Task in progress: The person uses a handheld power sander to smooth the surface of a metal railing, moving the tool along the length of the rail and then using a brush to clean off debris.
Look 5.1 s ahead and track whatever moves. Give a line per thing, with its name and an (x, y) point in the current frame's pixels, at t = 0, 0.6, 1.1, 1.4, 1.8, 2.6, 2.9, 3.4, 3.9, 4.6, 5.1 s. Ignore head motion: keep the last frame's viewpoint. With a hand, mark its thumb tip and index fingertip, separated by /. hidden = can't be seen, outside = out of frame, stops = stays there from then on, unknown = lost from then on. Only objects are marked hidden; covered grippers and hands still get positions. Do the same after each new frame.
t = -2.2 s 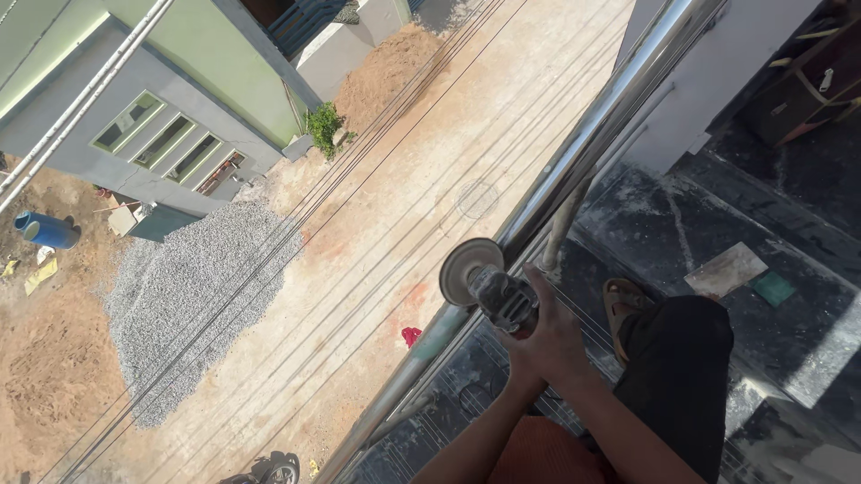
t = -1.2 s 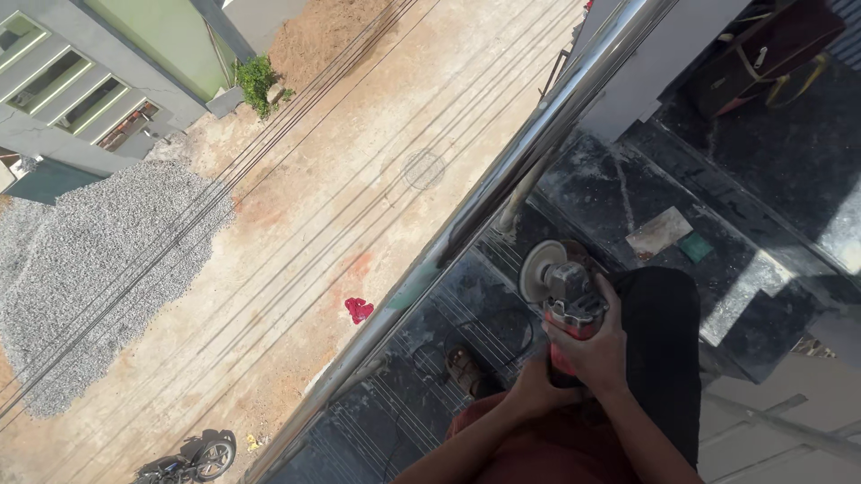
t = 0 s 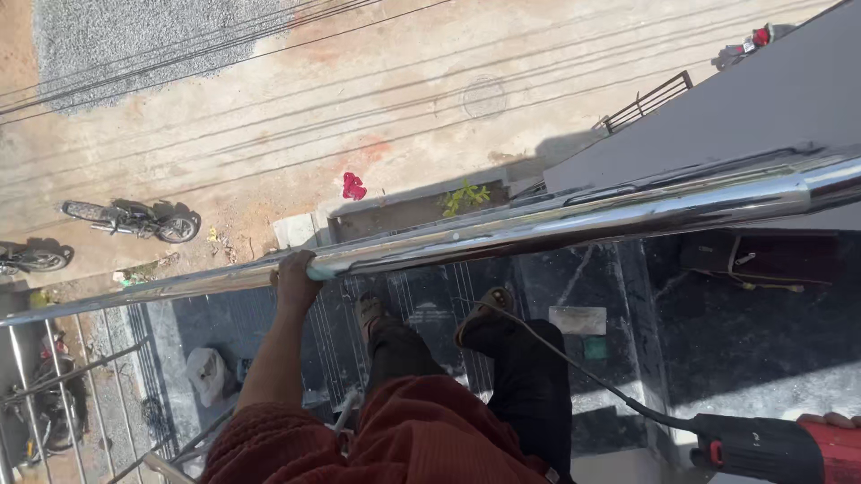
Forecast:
red and black angle grinder with polishing disc: (814, 453) outside outside outside (117, 249) outside outside outside outside outside outside
left hand: (322, 276)/(315, 258) (364, 299)/(348, 276) (367, 319)/(361, 295) (360, 323)/(363, 305) (367, 302)/(358, 295) (386, 309)/(352, 311) (388, 313)/(354, 316) (386, 316)/(351, 316) (388, 315)/(355, 314) (388, 319)/(356, 315) (392, 324)/(359, 318)
right hand: (834, 414)/(818, 399) (752, 387)/(774, 361) outside outside (815, 359)/(764, 287) outside/(842, 206) outside outside/(825, 264) outside/(824, 277) outside outside/(859, 275)

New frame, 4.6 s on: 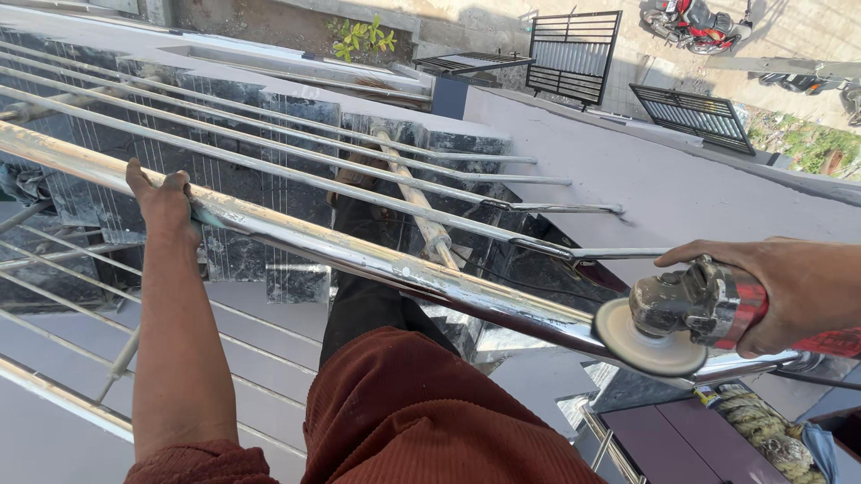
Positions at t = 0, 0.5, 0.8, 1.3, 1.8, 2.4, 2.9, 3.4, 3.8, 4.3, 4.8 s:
red and black angle grinder with polishing disc: (730, 308) (723, 304) (728, 318) (746, 322) (743, 320) (720, 318) (685, 342) (747, 325) (770, 341) (811, 376) (837, 362)
left hand: (185, 178)/(133, 158) (189, 186)/(139, 164) (189, 187)/(138, 165) (189, 189)/(140, 167) (188, 190)/(138, 169) (181, 192)/(133, 173) (220, 177)/(175, 160) (192, 170)/(146, 148) (189, 167)/(143, 145) (183, 168)/(137, 146) (174, 181)/(129, 161)
right hand: (753, 353)/(676, 271) (746, 349)/(665, 269) (739, 368)/(662, 282) (758, 373)/(671, 280) (755, 377)/(670, 282) (747, 374)/(666, 293) (652, 359)/(604, 284) (721, 392)/(666, 301) (765, 386)/(707, 284) (761, 413)/(712, 314) (810, 408)/(751, 297)

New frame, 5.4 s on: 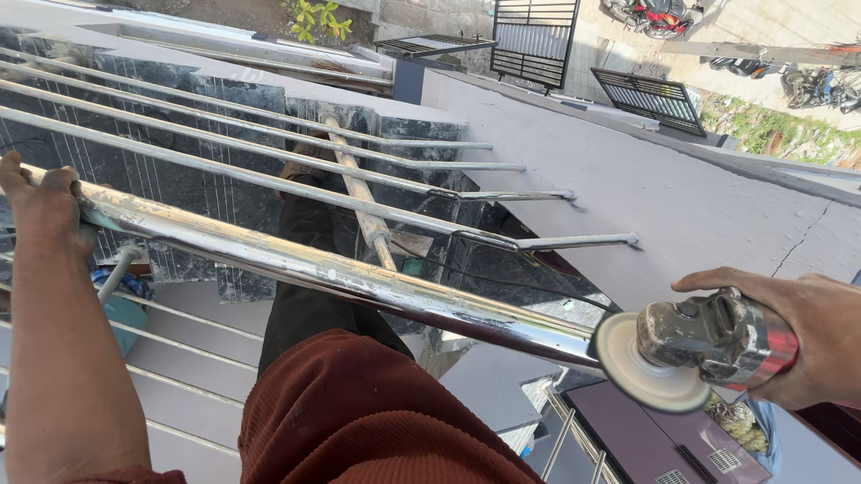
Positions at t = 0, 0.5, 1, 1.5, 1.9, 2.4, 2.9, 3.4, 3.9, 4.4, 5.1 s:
red and black angle grinder with polishing disc: (748, 344) (719, 348) (737, 350) (734, 343) (732, 337) (751, 345) (774, 349) (751, 362) (758, 387) (734, 390) (783, 424)
left hand: (74, 187)/(12, 157) (78, 183)/(19, 158) (82, 189)/(19, 163) (74, 191)/(14, 161) (64, 187)/(5, 161) (63, 184)/(7, 155) (45, 172)/(52, 187) (59, 179)/(17, 158) (62, 180)/(1, 149) (69, 164)/(9, 138) (56, 136)/outside
right hand: (730, 388)/(672, 284) (728, 399)/(670, 302) (708, 394)/(662, 289) (722, 396)/(646, 292) (734, 396)/(645, 299) (756, 400)/(664, 305) (779, 396)/(695, 301) (722, 411)/(666, 305) (703, 420)/(670, 317) (690, 421)/(657, 310) (733, 443)/(680, 340)

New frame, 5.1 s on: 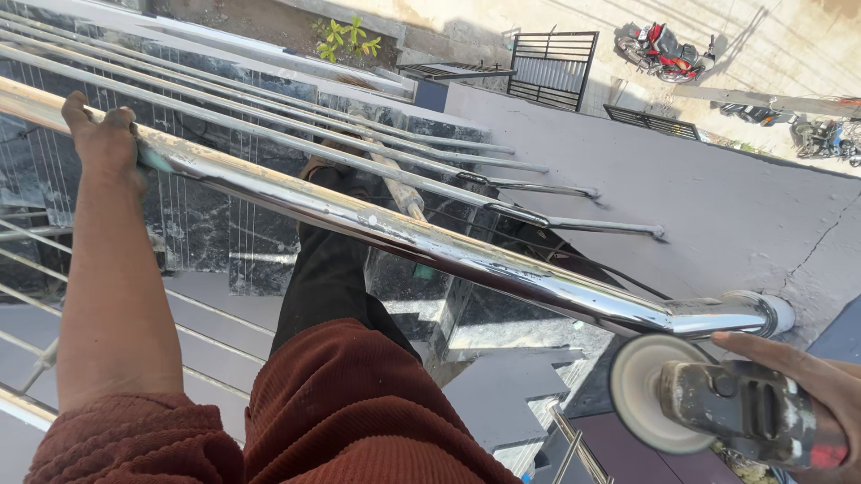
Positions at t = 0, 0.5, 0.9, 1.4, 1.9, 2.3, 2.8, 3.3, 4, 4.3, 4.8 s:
red and black angle grinder with polishing disc: (783, 418) (750, 434) (741, 399) outside outside outside outside outside (807, 320) (755, 314) (726, 332)
left hand: (130, 119)/(82, 96) (124, 156)/(52, 148) (548, 327)/(546, 285) (764, 394)/(742, 259) (525, 122)/(533, 24) (411, 239)/(437, 156) (410, 258)/(424, 200) (410, 317)/(379, 222) outside/(768, 367) (853, 446)/(788, 392) outside/(822, 367)
right hand: (735, 435)/(688, 339) (712, 440)/(728, 415) (735, 375)/(723, 357) outside outside outside outside outside (812, 358)/(777, 303) (748, 344)/(757, 261) (718, 355)/(690, 226)

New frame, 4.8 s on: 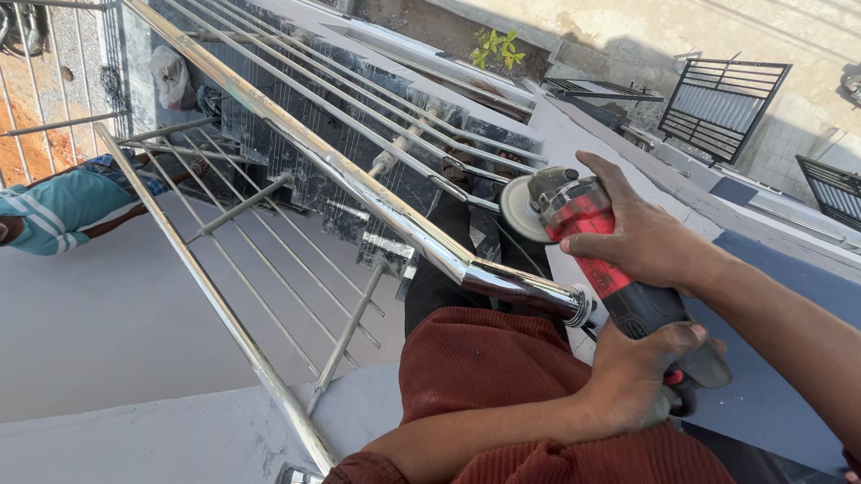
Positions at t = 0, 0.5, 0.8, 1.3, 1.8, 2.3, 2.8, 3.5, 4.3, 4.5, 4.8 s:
red and black angle grinder with polishing disc: (592, 242) (586, 272) (580, 271) (572, 267) (565, 265) (570, 267) (569, 271) (551, 264) (552, 268) (526, 255) (492, 230)
left hand: (697, 329)/(688, 309) (688, 347)/(704, 343) (686, 347)/(700, 343) (673, 334)/(690, 337) (659, 326)/(680, 328) (662, 328)/(682, 329) (672, 343)/(688, 335) (647, 330)/(665, 319) (658, 346)/(666, 323) (631, 321)/(623, 307) (560, 262)/(561, 252)
right hand: (564, 246)/(588, 149) (565, 288)/(559, 204) (562, 289)/(550, 204) (563, 283)/(544, 204) (552, 280)/(534, 202) (551, 280)/(531, 201) (552, 286)/(535, 199) (527, 279)/(505, 193) (536, 286)/(524, 200) (505, 272)/(506, 185) (477, 241)/(472, 168)

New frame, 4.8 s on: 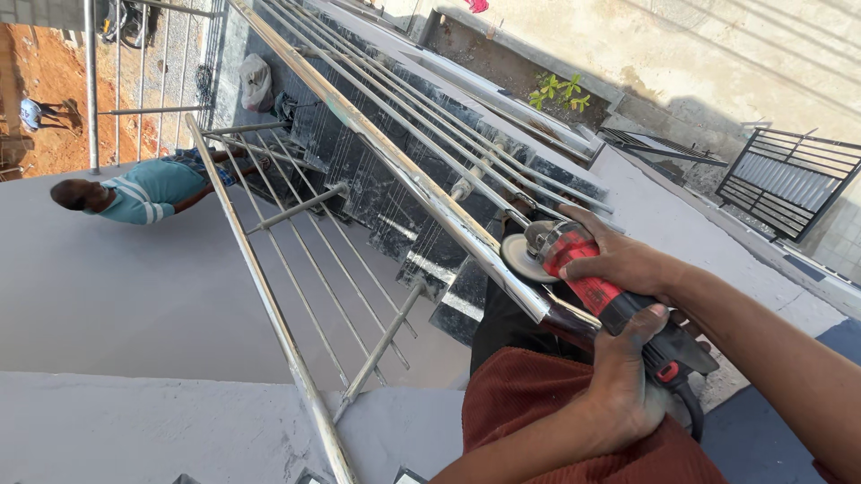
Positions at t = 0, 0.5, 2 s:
red and black angle grinder with polishing disc: (585, 269) (505, 218) (527, 217)
left hand: (662, 312)/(660, 301) (579, 238)/(572, 231) (595, 236)/(585, 235)
right hand: (568, 277)/(564, 205) (481, 230)/(493, 172) (502, 212)/(501, 204)

